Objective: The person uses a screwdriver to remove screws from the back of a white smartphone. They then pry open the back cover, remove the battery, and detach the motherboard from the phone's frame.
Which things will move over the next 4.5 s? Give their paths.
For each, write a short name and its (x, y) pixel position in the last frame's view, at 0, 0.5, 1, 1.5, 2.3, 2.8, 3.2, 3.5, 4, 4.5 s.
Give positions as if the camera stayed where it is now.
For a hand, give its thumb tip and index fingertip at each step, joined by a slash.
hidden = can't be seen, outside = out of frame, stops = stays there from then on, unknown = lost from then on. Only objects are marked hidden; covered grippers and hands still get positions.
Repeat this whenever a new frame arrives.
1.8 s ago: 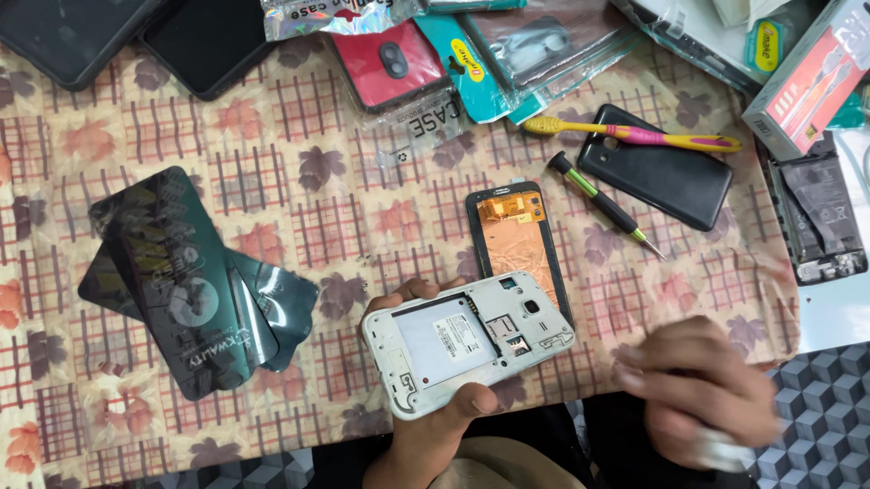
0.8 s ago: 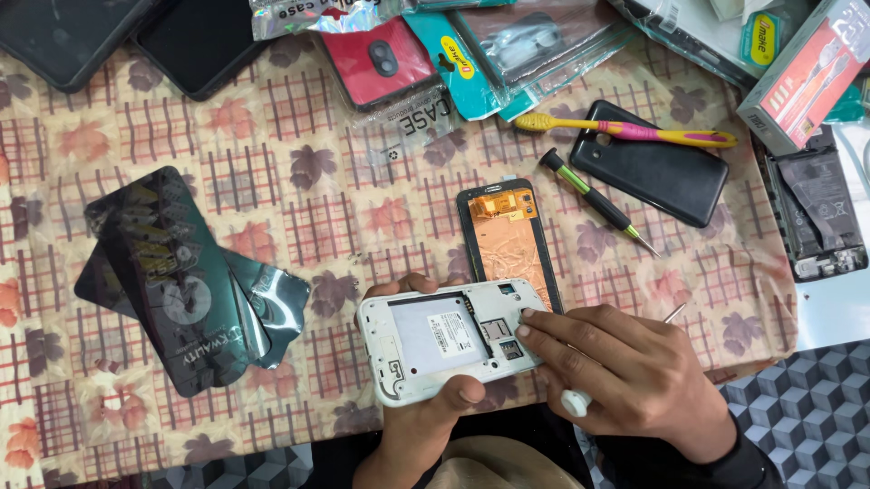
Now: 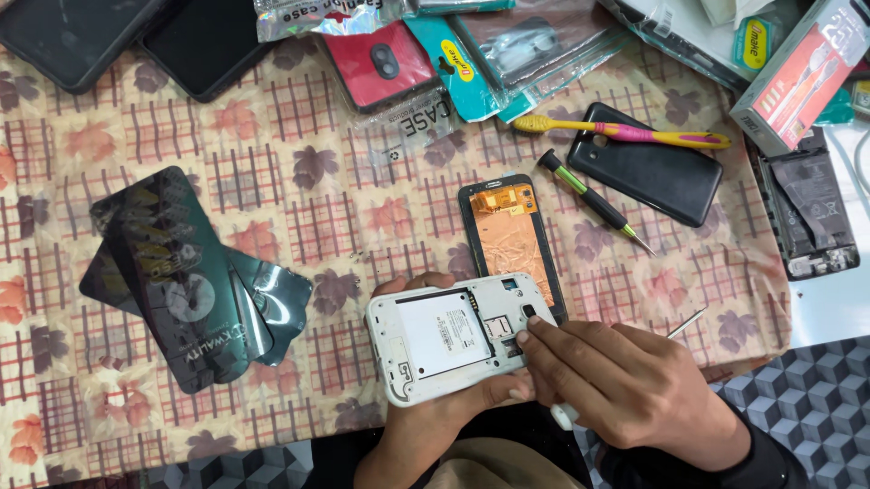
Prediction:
purple and white screwdriver: (623, 372) (615, 386) (618, 385) (712, 420) (614, 412) (622, 423) (582, 431) (552, 431) (636, 404) (560, 442)
left hand: (519, 387)/(421, 280) (513, 374)/(440, 286) (518, 382)/(429, 302) (509, 381)/(413, 298) (508, 375)/(417, 293) (510, 370)/(419, 296) (511, 379)/(413, 305) (522, 378)/(423, 315) (515, 380)/(417, 305) (524, 385)/(419, 312)
right hand: (542, 373)/(534, 332) (530, 363)/(533, 327) (540, 370)/(543, 335) (757, 463)/(696, 365) (639, 450)/(609, 404) (649, 453)/(616, 412) (574, 448)/(568, 432) (534, 446)/(531, 431) (670, 406)/(621, 424) (538, 436)/(549, 446)

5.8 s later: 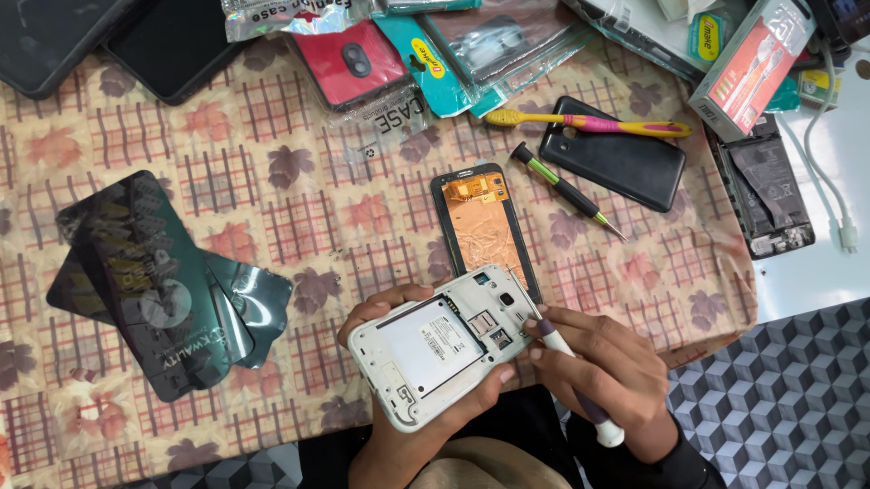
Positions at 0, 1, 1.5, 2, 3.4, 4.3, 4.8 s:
purple and white screwdriver: (564, 356) (602, 358) (599, 358) (597, 385) (571, 363) (556, 367) (617, 336)
left hand: (504, 374)/(394, 304) (485, 386)/(386, 307) (493, 377)/(380, 284) (526, 395)/(462, 275) (520, 370)/(401, 264) (549, 352)/(463, 279) (509, 371)/(441, 272)
right hand: (531, 342)/(548, 342) (547, 346)/(576, 345) (556, 342)/(584, 348) (543, 374)/(583, 379) (537, 366)/(550, 354) (539, 375)/(550, 347) (582, 322)/(606, 326)

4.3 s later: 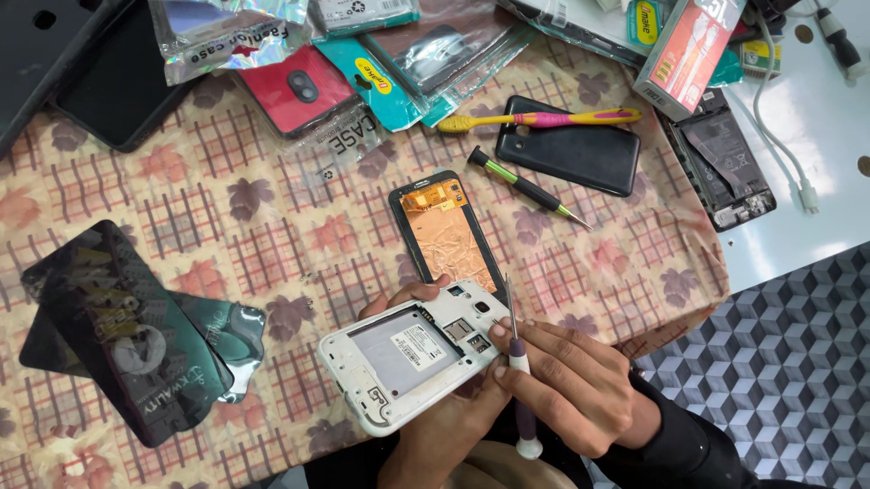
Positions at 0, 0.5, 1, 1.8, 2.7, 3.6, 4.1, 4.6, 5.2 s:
white smartphone body: (420, 356) (405, 360) (419, 343) (431, 334) (440, 372) (423, 357) (425, 354) (417, 355) (402, 340)
purple and white screwdriver: (519, 369) (575, 331) (559, 358) (548, 362) (495, 390) (591, 406) (587, 393) (584, 382) (574, 278)
left hand: (512, 355)/(421, 294) (479, 379)/(399, 290) (469, 391)/(393, 276) (503, 395)/(411, 278) (498, 414)/(440, 294) (483, 390)/(411, 289) (492, 386)/(409, 285) (487, 390)/(402, 288) (465, 367)/(383, 283)
right hand: (505, 380)/(510, 351) (541, 322)/(562, 322) (524, 365)/(541, 355) (521, 368)/(524, 351) (526, 403)/(483, 405) (571, 486)/(574, 428) outside/(620, 472) (553, 427)/(546, 383) (558, 312)/(556, 253)

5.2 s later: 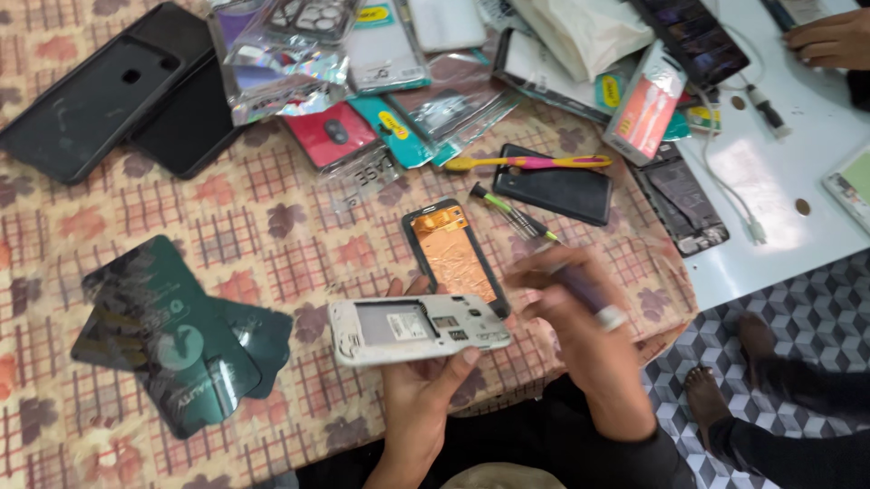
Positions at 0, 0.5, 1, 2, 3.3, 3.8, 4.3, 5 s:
white smartphone body: (420, 329) (432, 315) (432, 319) (425, 319) (438, 336) (465, 337) (464, 333) (476, 309)
purple and white screwdriver: (560, 269) (550, 342) (533, 368) (599, 312) (532, 367) (549, 382) (599, 328) (550, 286)
left hand: (473, 350)/(405, 285) (488, 353)/(422, 279) (498, 353)/(420, 284) (475, 345)/(413, 279) (501, 370)/(472, 330) (423, 356)/(432, 304) (432, 346)/(436, 304) (445, 327)/(422, 295)
right hand: (548, 295)/(546, 251) (517, 355)/(528, 339) (501, 348)/(520, 349) (582, 332)/(597, 297) (499, 375)/(516, 360) (523, 373)/(535, 375) (525, 392)/(587, 331) (463, 322)/(542, 277)

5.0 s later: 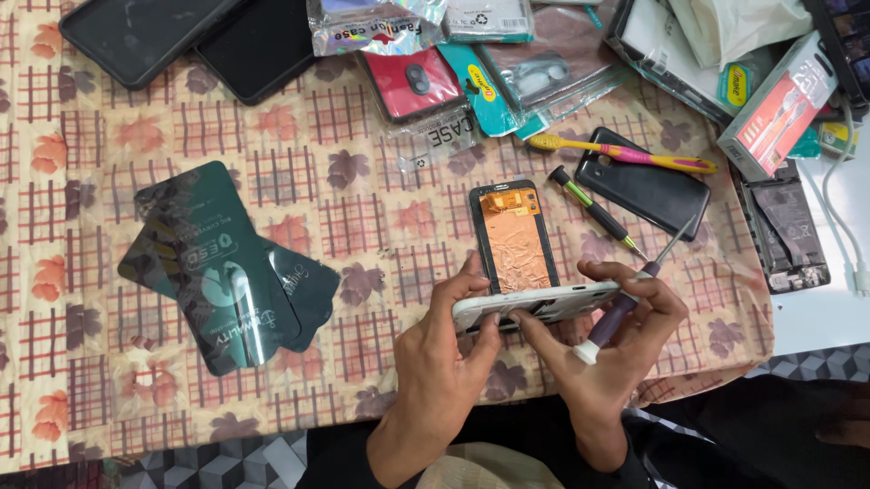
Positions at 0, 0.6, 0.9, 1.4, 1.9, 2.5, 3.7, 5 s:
white smartphone body: (536, 306) (542, 307) (547, 298) (546, 298) (543, 300) (549, 289) hidden hidden
purple and white screwdriver: (631, 296) (637, 301) (658, 305) (657, 304) (637, 295) (640, 296) (674, 316) (612, 298)
left hand: (495, 317)/(476, 279) (483, 315)/(468, 293) (489, 311)/(462, 292) (488, 310)/(457, 291) (503, 314)/(499, 278) (502, 299)/(495, 270) (507, 305)/(459, 265) unknown
right hand: (517, 316)/(625, 285) (525, 312)/(632, 289) (528, 304)/(647, 298) (530, 302)/(653, 300) (528, 308)/(623, 280) (525, 299)/(627, 288) (560, 300)/(623, 260) (535, 337)/(608, 276)

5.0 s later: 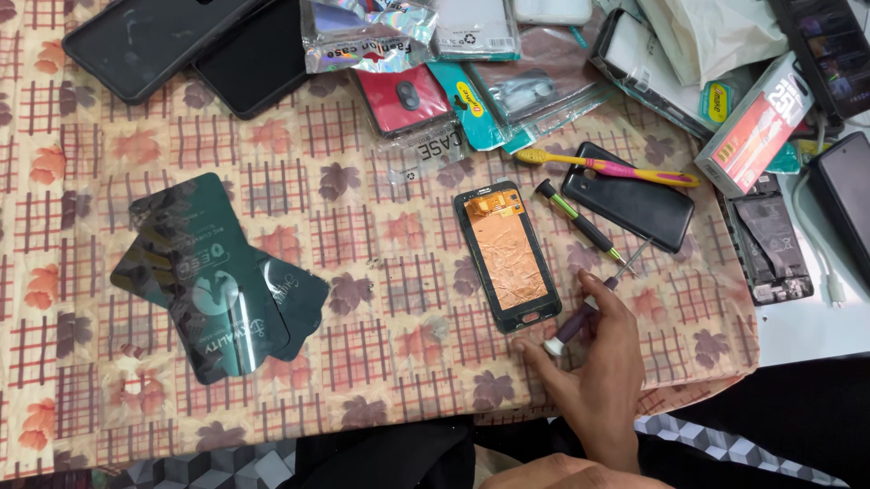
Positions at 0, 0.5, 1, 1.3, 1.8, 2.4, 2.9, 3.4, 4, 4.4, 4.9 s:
purple and white screwdriver: (593, 302) (573, 275) (573, 281) (575, 283) (575, 281) (574, 283) (571, 284) (569, 284) (571, 288) (572, 289) (574, 282)
right hand: (520, 340)/(588, 280) (520, 308)/(564, 258) (525, 309)/(567, 263) (525, 309)/(568, 265) (526, 311)/(567, 264) (526, 312)/(565, 267) (523, 313)/(561, 269) (521, 316)/(559, 270) (525, 313)/(564, 268) stops

